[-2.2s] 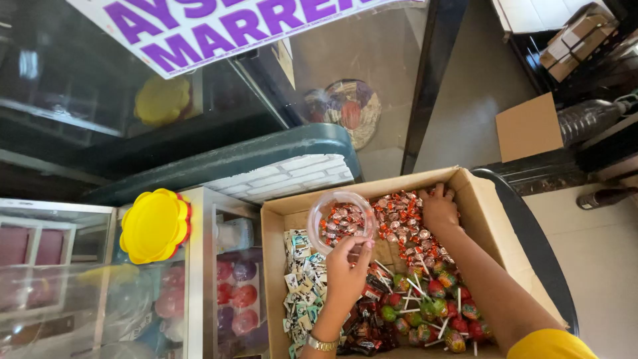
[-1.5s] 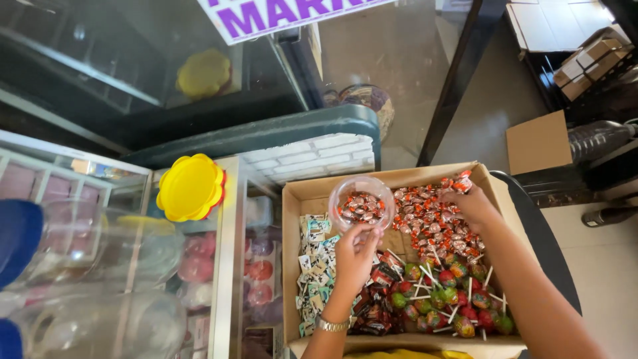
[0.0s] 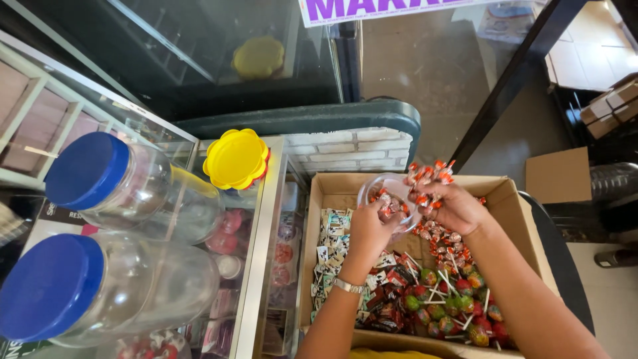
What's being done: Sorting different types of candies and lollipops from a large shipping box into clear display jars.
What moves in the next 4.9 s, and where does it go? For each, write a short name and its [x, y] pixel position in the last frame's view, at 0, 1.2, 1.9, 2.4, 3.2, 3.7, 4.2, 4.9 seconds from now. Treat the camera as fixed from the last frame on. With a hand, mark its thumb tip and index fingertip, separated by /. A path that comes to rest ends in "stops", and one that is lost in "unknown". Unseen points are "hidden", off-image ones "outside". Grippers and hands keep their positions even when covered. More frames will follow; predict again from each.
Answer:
handful of orange-wrapped candies: [429, 184] [424, 199] [426, 201] [426, 201] [419, 186] [430, 187] stops
left hand: [401, 214]/[389, 206] [404, 187]/[397, 190] [422, 207]/[413, 197] [398, 199]/[394, 199] [396, 198]/[403, 211] [402, 191]/[391, 186] [403, 212]/[405, 191] [419, 201]/[408, 188]
right hand: [425, 185]/[420, 178] [418, 200]/[409, 198] [423, 194]/[413, 192] [421, 190]/[408, 189] [414, 172]/[408, 170] [429, 174]/[419, 173] [421, 182]/[409, 180] [423, 179]/[404, 176]

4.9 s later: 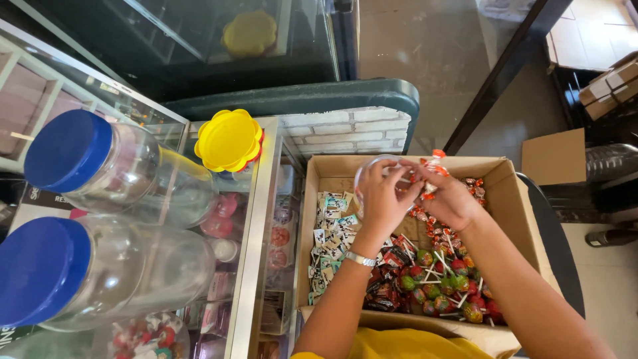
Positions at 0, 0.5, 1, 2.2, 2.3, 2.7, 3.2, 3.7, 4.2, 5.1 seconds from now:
handful of orange-wrapped candies: hidden hidden hidden [462, 194] [462, 195] [465, 196] [483, 185] [451, 199] [439, 207] [445, 200]
left hand: [421, 186]/[410, 173] [398, 183]/[384, 182] [384, 180]/[377, 179] [407, 204]/[404, 199] [406, 205]/[404, 201] [409, 210]/[407, 202] [408, 216]/[406, 211] [400, 184]/[407, 184] [374, 164]/[380, 169] [403, 182]/[401, 178]
right hand: [425, 164]/[405, 161] [423, 167]/[408, 164] [417, 164]/[403, 164] [451, 215]/[454, 192] [451, 214]/[453, 192] [454, 210]/[463, 198] [478, 186]/[479, 180] [451, 200]/[439, 185] [431, 212]/[427, 198] [439, 198]/[435, 188]

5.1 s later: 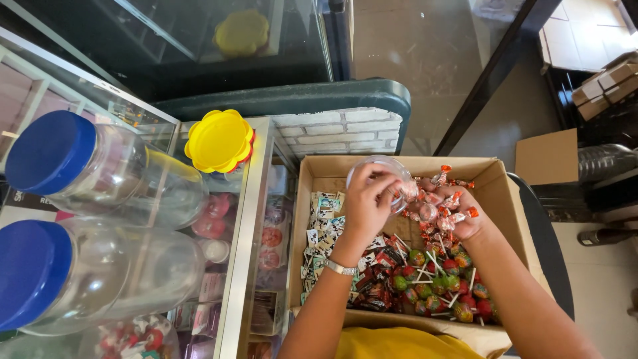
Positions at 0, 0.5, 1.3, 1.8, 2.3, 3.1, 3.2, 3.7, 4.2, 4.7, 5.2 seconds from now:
handful of orange-wrapped candies: [442, 201] [451, 201] [445, 195] [442, 192] [449, 194] [437, 198] [435, 199] [434, 204] [434, 210] [444, 217] hidden
left hand: [400, 185]/[398, 180] [406, 186]/[394, 176] [408, 194]/[403, 196] [433, 219]/[434, 230] [412, 192]/[405, 195] [423, 194]/[408, 175] [439, 205]/[424, 184] [392, 176]/[387, 171] [420, 202]/[416, 192] [386, 174]/[376, 175] [420, 197]/[415, 190]
right hand: [436, 200]/[431, 190] [445, 198]/[444, 188] [438, 187]/[436, 178] [440, 184]/[445, 180] [444, 187]/[445, 178] [439, 184]/[429, 179] [434, 186]/[425, 182] [431, 192]/[429, 181] [432, 211]/[437, 203] [439, 213]/[427, 204] [411, 226]/[407, 225]

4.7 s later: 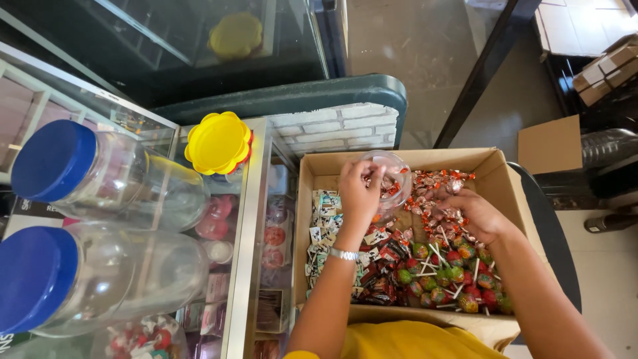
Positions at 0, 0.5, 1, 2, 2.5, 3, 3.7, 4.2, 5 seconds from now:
left hand: [384, 169]/[375, 170] [420, 190]/[414, 184] [421, 229]/[417, 224] [408, 262]/[409, 261] [392, 186]/[372, 165] [377, 183]/[366, 167] [391, 198]/[386, 189] [404, 215]/[398, 206] [420, 232]/[416, 225]
right hand: [440, 206]/[427, 197] [412, 220]/[408, 219] [414, 242]/[413, 230] [395, 182]/[404, 159] [406, 162]/[401, 155] [398, 157]/[389, 154] [427, 194]/[452, 168] [404, 198]/[423, 171] [422, 194]/[429, 186]

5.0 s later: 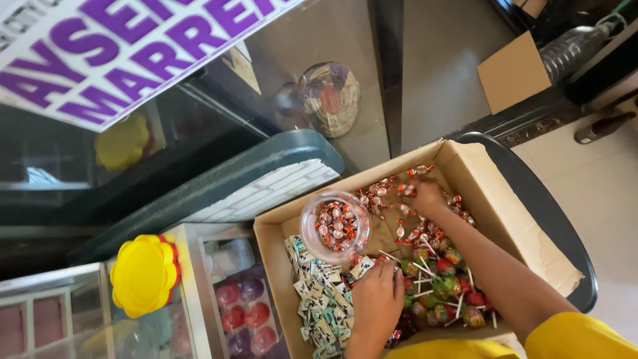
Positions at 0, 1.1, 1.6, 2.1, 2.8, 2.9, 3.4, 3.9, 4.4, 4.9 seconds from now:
handful of orange-wrapped candies: [412, 187] [381, 198] [382, 198] [374, 212] [386, 205] [384, 207] [378, 212] [381, 224] [381, 226] [386, 226]
left hand: [400, 272]/[394, 264] [355, 239]/[359, 230] [333, 235]/[322, 223] [358, 234]/[360, 231] [331, 235]/[313, 226] [342, 236]/[320, 224] [324, 234]/[322, 232] [358, 237]/[346, 225] [340, 223]/[326, 219] [331, 218]/[323, 217]
right hand: [401, 200]/[405, 187] [371, 181]/[362, 194] [371, 182]/[361, 196] [360, 199]/[353, 217] [376, 190]/[364, 204] [371, 194]/[362, 210] [365, 201]/[361, 210] [361, 212]/[355, 222] [362, 214]/[358, 222] [367, 214]/[359, 223]

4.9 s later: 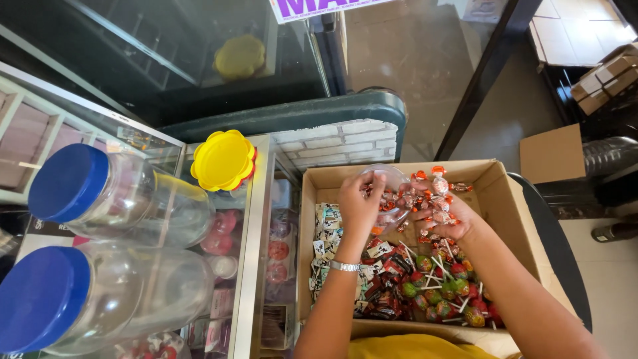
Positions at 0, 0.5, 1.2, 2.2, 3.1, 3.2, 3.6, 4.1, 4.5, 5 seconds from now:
handful of orange-wrapped candies: [431, 199] [433, 201] [478, 216] [491, 267] [481, 252] [482, 251] [480, 254] [434, 206] [406, 204] [408, 201]
left hand: [385, 176]/[373, 177] [390, 189]/[397, 191] [425, 230]/[423, 228] [441, 240]/[423, 227] [438, 241]/[425, 236] [422, 223]/[409, 213] [389, 189]/[388, 184] [421, 196]/[410, 186] [408, 189]/[396, 182] [407, 184]/[403, 178]
right hand: [418, 184]/[406, 191] [422, 183]/[409, 189] [468, 199]/[453, 202] [476, 250]/[459, 254] [466, 233]/[450, 237] [466, 231]/[451, 235] [467, 234]/[449, 238] [426, 194]/[413, 197] [394, 188]/[385, 191] [404, 188]/[403, 198]

